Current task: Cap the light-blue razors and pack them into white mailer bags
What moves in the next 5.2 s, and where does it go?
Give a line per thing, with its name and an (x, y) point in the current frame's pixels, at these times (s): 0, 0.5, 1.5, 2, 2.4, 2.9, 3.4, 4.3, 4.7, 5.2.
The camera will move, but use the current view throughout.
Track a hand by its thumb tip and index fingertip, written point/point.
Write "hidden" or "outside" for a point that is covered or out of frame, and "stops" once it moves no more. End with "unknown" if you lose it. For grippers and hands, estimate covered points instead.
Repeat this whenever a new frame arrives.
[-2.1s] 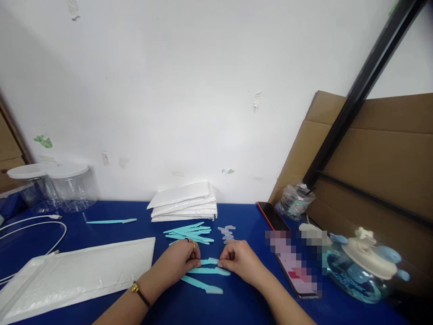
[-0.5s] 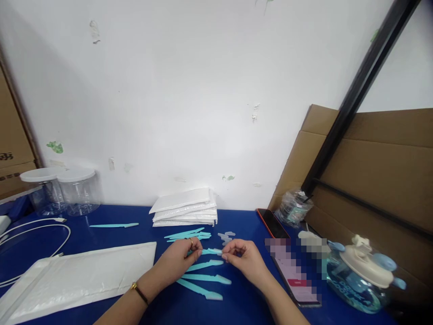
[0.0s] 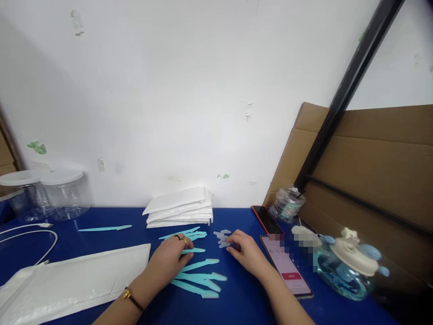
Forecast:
light-blue razor: (191, 251) (194, 253) (195, 265) (195, 265) (195, 265) (195, 265) hidden hidden hidden hidden
light-blue razor: hidden hidden hidden (194, 248) (197, 246) (198, 247) (201, 260) (198, 263) hidden hidden
left hand: (190, 255)/(192, 253) (188, 253)/(187, 255) (183, 249)/(185, 245) (182, 247)/(181, 249) (185, 248)/(185, 250) (186, 249)/(185, 251) (190, 260)/(188, 260) (188, 252)/(188, 252) (191, 254)/(193, 253) (193, 251)/(194, 239)
right hand: (230, 247)/(226, 245) (222, 248)/(220, 251) (228, 243)/(224, 243) (226, 248)/(225, 251) (223, 243)/(222, 245) (223, 244)/(222, 246) (220, 254)/(217, 257) (216, 253)/(216, 254) (214, 254)/(214, 256) (223, 246)/(214, 238)

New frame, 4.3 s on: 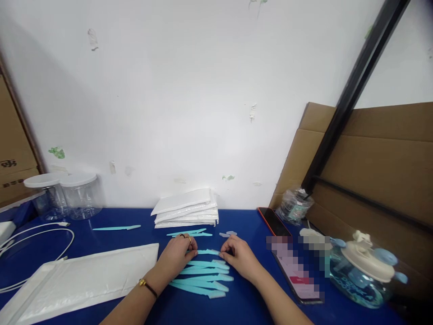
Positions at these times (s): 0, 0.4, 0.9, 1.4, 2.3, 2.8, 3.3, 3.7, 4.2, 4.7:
light-blue razor: hidden hidden (201, 238) (207, 242) (203, 246) (203, 246) (203, 246) (203, 246) (206, 247) (204, 243)
light-blue razor: hidden hidden hidden (185, 233) (192, 241) (197, 237) stops
clear razor cap: hidden hidden hidden (231, 233) (225, 234) (221, 235) (218, 236) (210, 233) (208, 235) hidden
left hand: (195, 252)/(195, 252) (198, 254)/(200, 253) (200, 251)/(201, 240) (209, 259)/(209, 245) (181, 241)/(182, 241) (186, 236)/(186, 242) (191, 237)/(191, 244) (187, 234)/(187, 241) (192, 246)/(193, 248) (192, 242)/(193, 246)
right hand: (223, 254)/(223, 255) (221, 254)/(221, 257) (230, 247)/(221, 239) (227, 253)/(216, 242) (234, 239)/(228, 235) (225, 231)/(226, 236) (222, 231)/(223, 238) (224, 237)/(224, 241) (227, 245)/(225, 246) (223, 242)/(222, 244)

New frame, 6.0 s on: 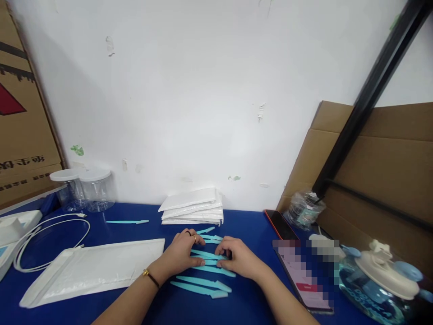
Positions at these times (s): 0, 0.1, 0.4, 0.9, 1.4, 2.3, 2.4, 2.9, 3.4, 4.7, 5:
white bubble mailer bag: (98, 268) (98, 268) (98, 268) (98, 268) (98, 268) (98, 268) (98, 268) (112, 272) (186, 248) (226, 297) (219, 299)
bunch of light-blue razors: (206, 262) (207, 261) (205, 260) (210, 284) (211, 278) outside (274, 303) (260, 286) (234, 299) (257, 226) (235, 235)
left hand: (204, 266)/(205, 246) (205, 261)/(204, 241) (207, 267)/(204, 231) (204, 296)/(209, 282) (216, 293)/(218, 283) outside outside/(186, 314) (120, 293)/(140, 247) (166, 222)/(176, 221) (240, 274)/(223, 239) (235, 272)/(218, 238)
right hand: (219, 267)/(216, 258) (218, 266)/(216, 254) (210, 279)/(209, 227) (216, 304)/(211, 285) (224, 303)/(216, 285) outside (260, 300)/outside (246, 288)/(241, 295) (218, 320)/(221, 265) (247, 214)/(227, 221) (213, 242)/(209, 224)

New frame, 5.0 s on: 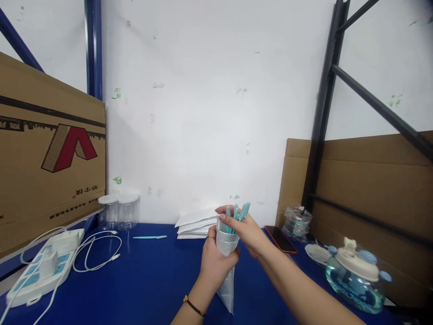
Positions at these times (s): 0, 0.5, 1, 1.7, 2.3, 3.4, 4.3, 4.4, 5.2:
white bubble mailer bag: (227, 257) (226, 256) (220, 269) (260, 214) (245, 232) stops
white bubble mailer bag: hidden hidden hidden hidden hidden (203, 240) (182, 222) (177, 219) (150, 250)
left hand: (236, 248)/(224, 229) (240, 254)/(219, 225) (224, 251)/(227, 252) (214, 255)/(220, 257) (212, 257)/(219, 256) (197, 228)/(184, 221) (180, 205)/(172, 198) (177, 203)/(169, 195) (189, 284)/(203, 238)
right hand: (221, 215)/(219, 213) (224, 224)/(224, 209) (229, 292)/(221, 230) (275, 209)/(275, 212) (251, 221)/(250, 216) (238, 278)/(227, 243) (230, 272)/(223, 252) (230, 273)/(222, 251) (256, 283)/(243, 252)

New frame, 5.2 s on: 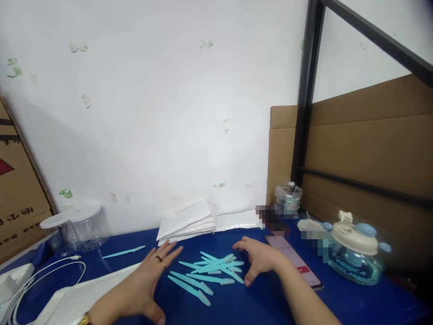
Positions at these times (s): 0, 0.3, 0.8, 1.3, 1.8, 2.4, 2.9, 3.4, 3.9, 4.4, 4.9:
bunch of light-blue razors: (208, 273) (216, 271) (212, 275) (186, 272) stops
light-blue razor: hidden hidden hidden (207, 256) (197, 245) (195, 244) (195, 244) (195, 244) hidden hidden hidden
light-blue razor: hidden hidden hidden hidden (203, 261) (201, 256) (196, 247) (197, 248) hidden hidden hidden
light-blue razor: hidden hidden hidden hidden hidden hidden hidden (206, 261) (195, 253) (199, 252) hidden
light-blue razor: hidden hidden hidden hidden hidden hidden hidden hidden (194, 269) (201, 258) (199, 252)
left hand: (162, 320)/(180, 248) (214, 293)/(214, 253) (208, 285)/(212, 264) (203, 258)/(206, 261) (188, 249)/(188, 257) (194, 260)/(193, 262) (183, 247)/(185, 252) (195, 261)/(194, 263) (188, 263)/(187, 257) (192, 256)/(190, 258) (193, 259)/(193, 258)
right hand: (248, 287)/(232, 249) (238, 281)/(229, 260) (231, 267)/(225, 263) (225, 256)/(223, 254) (229, 247)/(228, 246) (220, 257)/(219, 255) (229, 247)/(229, 247) (221, 264)/(221, 260) (226, 245)/(225, 245) (216, 254)/(218, 257) (229, 271)/(229, 263)

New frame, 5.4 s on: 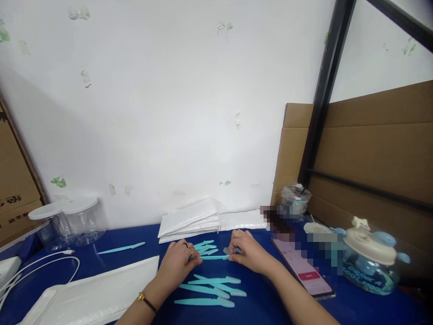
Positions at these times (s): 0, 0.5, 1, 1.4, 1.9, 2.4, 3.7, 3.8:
light-blue razor: (213, 257) (203, 255) hidden hidden hidden hidden hidden hidden
light-blue razor: (214, 281) (212, 282) (208, 253) hidden hidden hidden hidden hidden
light-blue razor: hidden hidden (219, 285) (217, 284) (213, 259) (206, 256) hidden hidden
light-blue razor: hidden hidden (205, 302) (205, 302) (205, 302) (205, 302) (200, 260) (202, 259)
left hand: (200, 258)/(198, 263) (192, 258)/(193, 252) (194, 252)/(193, 258) (197, 258)/(197, 257) (199, 260)/(197, 265) (203, 289)/(202, 281) (196, 257)/(194, 261) (198, 257)/(195, 261)
right hand: (232, 257)/(234, 256) (233, 282)/(233, 273) (233, 256)/(234, 257) (237, 292)/(238, 281) (236, 257)/(236, 258) (228, 280)/(230, 277) (242, 241)/(239, 236) (240, 239)/(238, 237)

